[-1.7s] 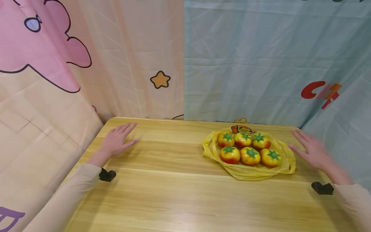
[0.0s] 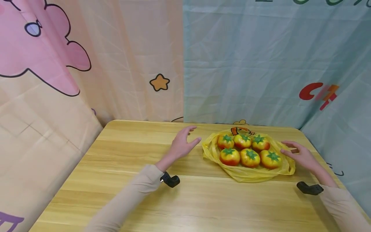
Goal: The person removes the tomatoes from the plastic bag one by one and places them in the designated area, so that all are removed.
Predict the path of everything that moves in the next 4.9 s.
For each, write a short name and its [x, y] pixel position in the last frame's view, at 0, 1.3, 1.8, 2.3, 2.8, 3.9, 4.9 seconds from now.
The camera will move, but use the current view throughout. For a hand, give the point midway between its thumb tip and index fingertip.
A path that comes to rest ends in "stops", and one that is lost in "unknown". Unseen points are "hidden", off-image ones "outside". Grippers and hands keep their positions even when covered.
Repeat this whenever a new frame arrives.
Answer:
yellow-red tomato: [230, 157] [230, 157] [231, 158] [230, 157] [230, 157] [223, 151] [190, 141]
left hand: [198, 133] [229, 151] [231, 155] [230, 157] [231, 157] [223, 151] [189, 140]

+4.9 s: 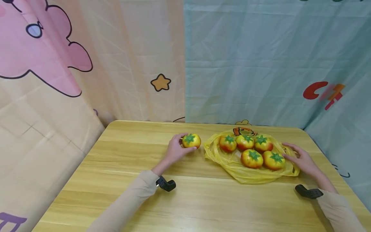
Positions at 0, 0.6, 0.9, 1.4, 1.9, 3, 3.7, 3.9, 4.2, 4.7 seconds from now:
left hand: [191, 141] [188, 136] [187, 136] [188, 136] [186, 134] [212, 139] [225, 139] stops

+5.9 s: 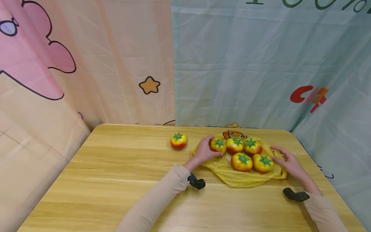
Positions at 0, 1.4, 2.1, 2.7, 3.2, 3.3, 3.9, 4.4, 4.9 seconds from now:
yellow-red tomato: [218, 146] [212, 148] [197, 153] [172, 154] [160, 156] [158, 154] [157, 144] [160, 140] [160, 140]
left hand: [218, 145] [211, 147] [195, 153] [170, 155] [157, 156] [156, 154] [155, 143] [157, 139] [157, 139]

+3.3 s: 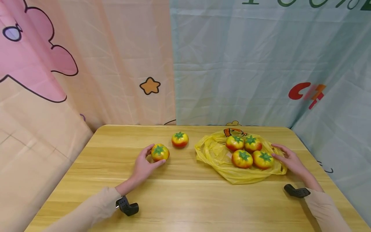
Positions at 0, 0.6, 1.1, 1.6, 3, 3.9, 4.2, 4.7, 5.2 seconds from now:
yellow-red tomato: [160, 153] [159, 143] [161, 139] stops
left hand: [158, 153] [157, 143] [158, 138] [159, 139] [157, 141] [183, 142] [195, 143] [211, 147] [223, 149]

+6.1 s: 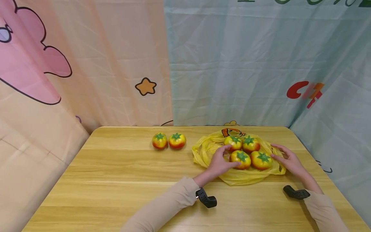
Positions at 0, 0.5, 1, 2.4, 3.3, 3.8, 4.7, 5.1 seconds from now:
yellow-red tomato: [241, 160] [241, 159] [240, 159] [241, 160] [228, 156] [206, 157] [174, 150] [161, 148]
left hand: [236, 155] [238, 158] [239, 160] [239, 160] [226, 157] [203, 157] [171, 151] [157, 149]

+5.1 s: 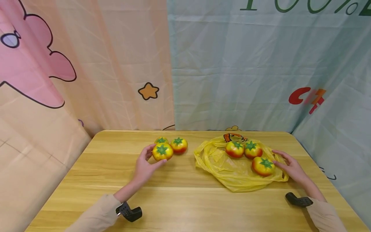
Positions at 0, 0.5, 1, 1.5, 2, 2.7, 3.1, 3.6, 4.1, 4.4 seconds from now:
yellow-red tomato: [163, 152] [147, 151] [142, 146] [144, 144] stops
left hand: [159, 153] [143, 152] [137, 147] [138, 145] [139, 147] [139, 147] [139, 147] [139, 145] [148, 144] [160, 145]

